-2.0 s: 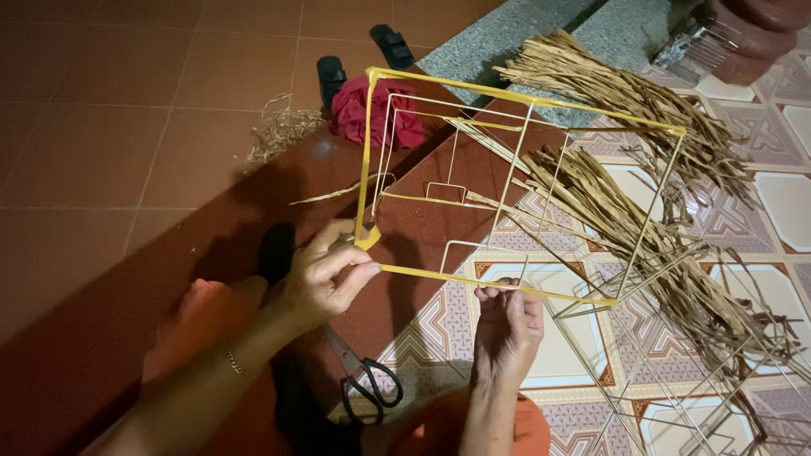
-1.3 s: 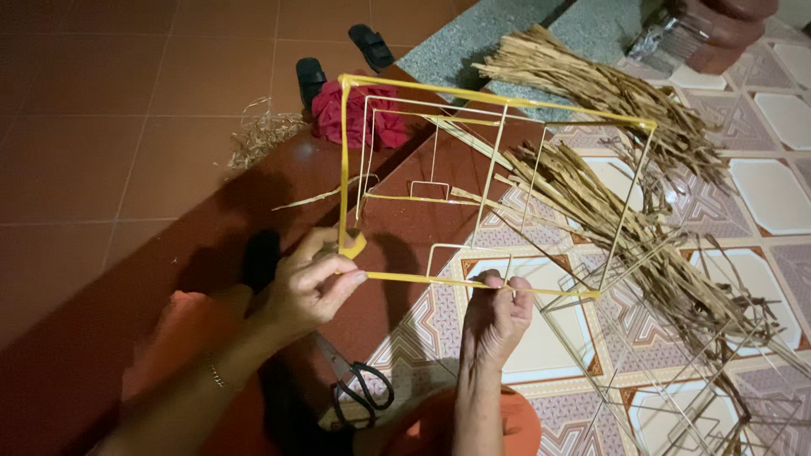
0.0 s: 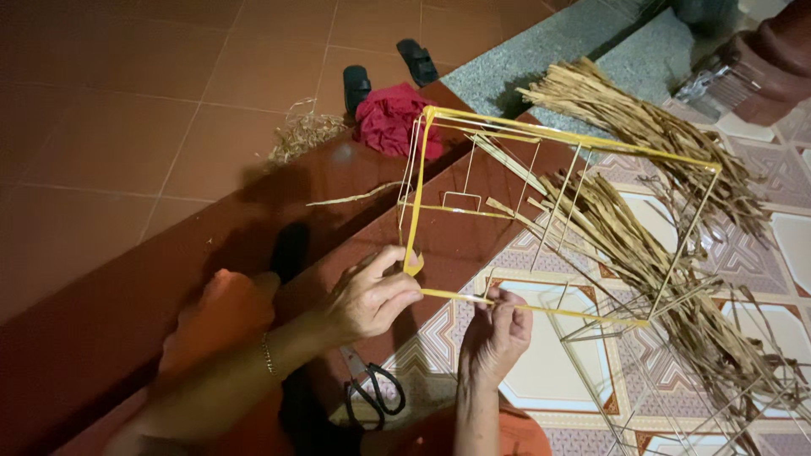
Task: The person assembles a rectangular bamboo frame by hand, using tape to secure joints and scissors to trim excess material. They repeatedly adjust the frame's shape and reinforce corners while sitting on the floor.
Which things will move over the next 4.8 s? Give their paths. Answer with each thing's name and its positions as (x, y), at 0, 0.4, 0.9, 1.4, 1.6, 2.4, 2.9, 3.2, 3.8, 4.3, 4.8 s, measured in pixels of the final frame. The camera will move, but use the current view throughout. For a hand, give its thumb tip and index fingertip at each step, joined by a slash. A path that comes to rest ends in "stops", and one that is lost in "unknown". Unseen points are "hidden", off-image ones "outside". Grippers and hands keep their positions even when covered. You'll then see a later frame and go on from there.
rectangular frame with yellow taped edges: (532, 213) (532, 217) (535, 216) (548, 205) (552, 196) (563, 176) (570, 175) (565, 163) (556, 166) (558, 180) (561, 179)
roll of yellow tape: (405, 263) (407, 268) (407, 268) (393, 279) (393, 263) (425, 220) (441, 214) (446, 213) (444, 229) (439, 225) (436, 209)
black-handled scissors: (364, 379) (364, 379) (364, 379) (364, 379) (364, 379) (364, 379) (364, 379) (364, 379) (375, 361) (377, 370) (507, 341)
left hand: (417, 296)/(415, 290) (422, 300)/(415, 293) (425, 301)/(422, 292) (416, 304)/(419, 243) (413, 272)/(423, 229) (462, 203)/(455, 213) (485, 176)/(483, 175) (477, 177)/(470, 182) (483, 183)/(465, 199) (473, 185)/(477, 190) (469, 181)/(469, 178)
right hand: (509, 303)/(510, 293) (473, 303)/(477, 289) (472, 305)/(473, 293) (473, 299)/(477, 286) (478, 283)/(482, 270) (532, 199)/(535, 189) (523, 172)/(521, 168) (527, 179)/(518, 180) (376, 384)/(388, 367) (402, 363)/(397, 364) (546, 384)/(504, 333)

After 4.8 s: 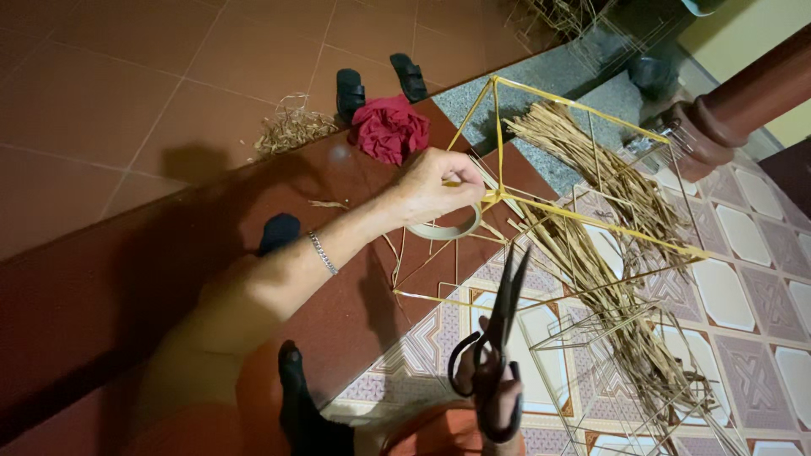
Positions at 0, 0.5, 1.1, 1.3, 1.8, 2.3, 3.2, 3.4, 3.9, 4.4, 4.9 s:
roll of yellow tape: (444, 215) (440, 221) (439, 223) (406, 243) (341, 235) (337, 237) (329, 223) (334, 225) (375, 285) (403, 268) (450, 272)
black-handled scissors: (494, 339) (493, 302) (482, 282) (455, 303) (346, 341) (351, 354) stops
single dried straw strip: (335, 205) (335, 205) (335, 205) (335, 205) (335, 205) (335, 205) (352, 218) (359, 214) (368, 216) stops
left hand: (477, 194)/(476, 191) (476, 199)/(472, 196) (475, 200)/(472, 199) (441, 222)/(436, 221) (374, 218)/(366, 214) (365, 224)/(356, 220) (346, 213)/(342, 211) (351, 217)/(348, 217) (406, 268)/(404, 271) (415, 268)/(413, 264) (463, 265)/(464, 263)
right hand: (521, 381)/(484, 336) (531, 334)/(485, 304) (496, 292)/(472, 266) (465, 312)/(443, 297) (348, 362)/(360, 328) (371, 313)/(376, 292) (338, 243)/(339, 223) (348, 259)/(349, 253) (419, 287)/(425, 269) (403, 308)/(421, 283) (380, 306)/(398, 291)

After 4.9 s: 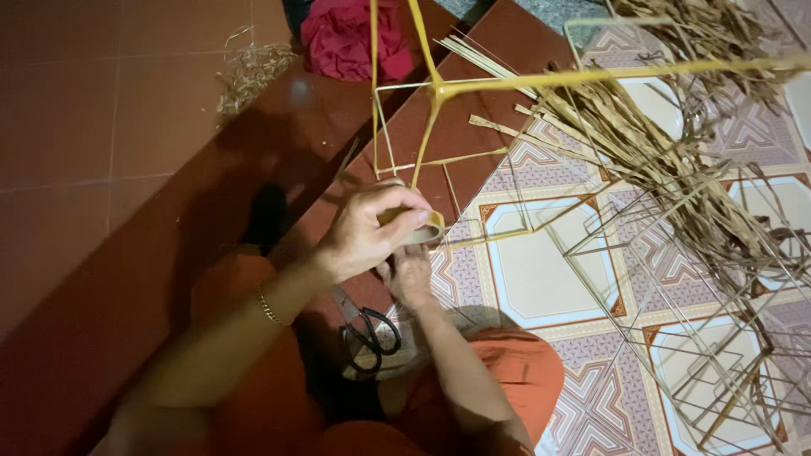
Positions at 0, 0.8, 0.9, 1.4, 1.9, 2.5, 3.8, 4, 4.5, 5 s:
rectangular frame with yellow taped edges: (545, 101) (550, 78) (538, 97) (474, 114) (463, 117) (466, 115) (457, 108) (455, 108) (454, 104) (446, 102)
roll of yellow tape: (413, 228) (339, 222) (341, 236) (362, 253) (353, 258) (356, 253) (353, 260) (351, 260) (354, 254) (353, 254)
left hand: (428, 215)/(430, 212) (346, 198)/(349, 197) (357, 220)/(358, 216) (374, 236)/(375, 235) (373, 232)/(374, 233) (375, 234)/(374, 232) (384, 228)/(381, 226) (380, 227)/(378, 225) (380, 230)/(377, 229) (373, 243)/(372, 240)
right hand: (380, 259)/(396, 237) (538, 235)/(515, 243) (549, 236)/(524, 247) (565, 222)/(517, 210) (551, 198)/(520, 188) (554, 160)/(550, 154) (396, 76)/(380, 90) (396, 55)/(386, 66) (386, 56)/(389, 82) (427, 201)/(428, 196)

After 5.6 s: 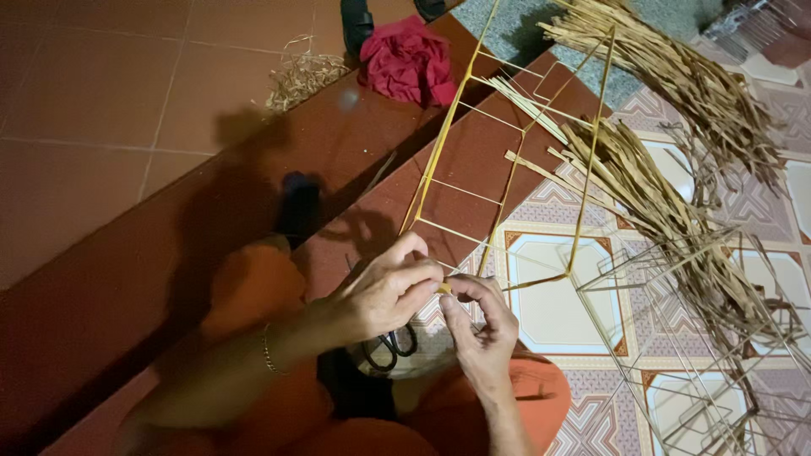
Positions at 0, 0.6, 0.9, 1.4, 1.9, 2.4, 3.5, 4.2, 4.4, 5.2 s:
rectangular frame with yellow taped edges: (509, 146) (509, 146) (516, 147) (518, 147) (514, 149) (508, 154) (514, 159) (510, 143) (510, 147) (551, 164)
roll of yellow tape: (412, 289) (493, 302) (516, 287) (521, 286) (456, 273) (370, 227) (362, 218) (402, 241) (396, 243) (404, 243)
left hand: (436, 287)/(439, 282) (467, 317)/(499, 289) (507, 292)/(529, 269) (511, 298)/(529, 276) (477, 279)/(493, 260) (414, 244)/(388, 235) (421, 241)/(418, 235) (451, 261)/(466, 251) (459, 254)/(458, 254) (469, 266)/(454, 265)
right hand: (445, 298)/(452, 284) (550, 301)/(555, 309) (566, 283)/(571, 295) (565, 286)/(595, 285) (558, 288)/(583, 289) (563, 287)/(581, 290) (548, 284)/(548, 281) (590, 265)/(601, 272) (585, 259)/(589, 261) (591, 297)/(579, 307)

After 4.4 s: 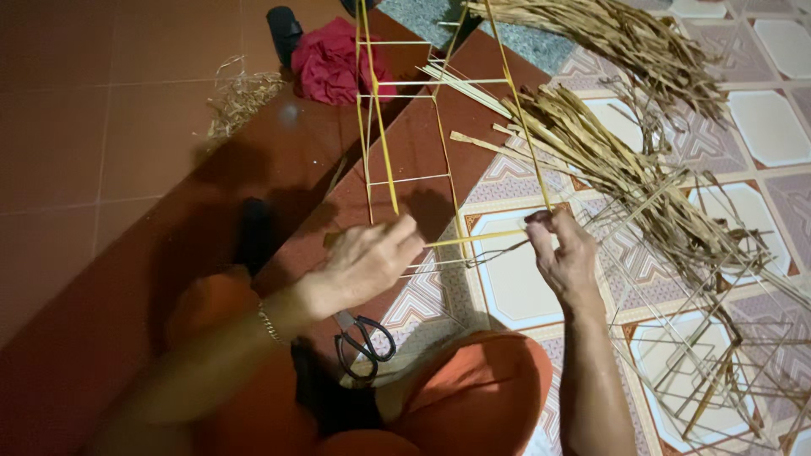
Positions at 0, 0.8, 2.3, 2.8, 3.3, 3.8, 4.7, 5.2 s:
rectangular frame with yellow taped edges: (444, 127) (483, 136) (466, 141) (474, 145) (471, 138) (466, 133) (470, 136) (483, 138)
roll of yellow tape: (342, 241) (347, 240) hidden (373, 231) hidden hidden hidden (364, 270)
black-handled scissors: (355, 333) (355, 333) (358, 328) (357, 334) (382, 342) (427, 335) (404, 315) (370, 333)
left hand: (407, 241)/(407, 241) (416, 251)/(401, 253) (414, 238)/(410, 224) (394, 237)/(400, 196) (400, 234)/(397, 230) (392, 235)/(388, 232) (392, 239)/(384, 239) (384, 269)/(376, 264)
right hand: (532, 224)/(537, 225) (543, 259)/(536, 271) (380, 341)/(372, 322) (370, 361)/(375, 322) (373, 352)/(377, 332) (425, 347)/(416, 328) (421, 320)/(412, 293) (370, 333)/(383, 303)

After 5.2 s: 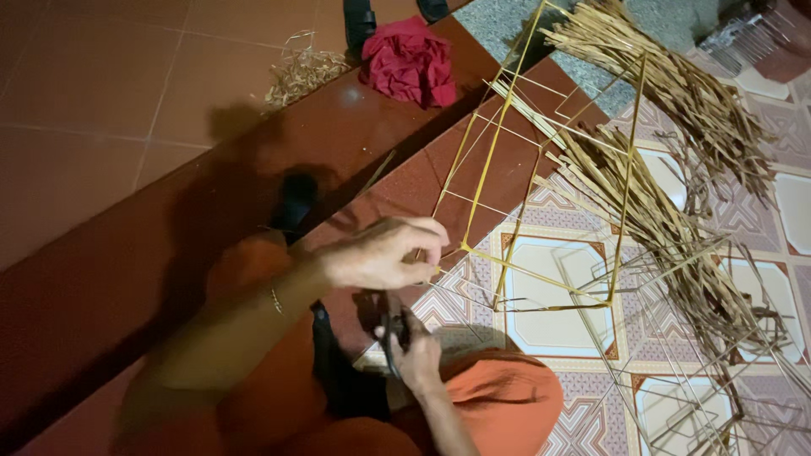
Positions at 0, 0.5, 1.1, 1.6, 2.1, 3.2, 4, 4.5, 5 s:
rectangular frame with yellow taped edges: (542, 162) (542, 162) (542, 162) (558, 165) (560, 168) (553, 169) stops
roll of yellow tape: (412, 269) (436, 275) (446, 271) (450, 262) (434, 255) hidden hidden hidden hidden
left hand: (432, 272)/(424, 265) (457, 274)/(454, 268) (462, 262)/(458, 263) (464, 260)/(457, 261) (462, 261)/(453, 261) (475, 278)/(469, 277) (476, 280)/(467, 278) (468, 270)/(465, 269) (471, 264)/(463, 264)
right hand: (386, 329)/(405, 303) (381, 345)/(393, 306) (500, 307)/(490, 302) (580, 282)/(557, 264) (577, 287)/(559, 278) (526, 279)/(532, 273) (553, 285)/(569, 304) (527, 276)/(538, 273) (581, 285)/(599, 273)

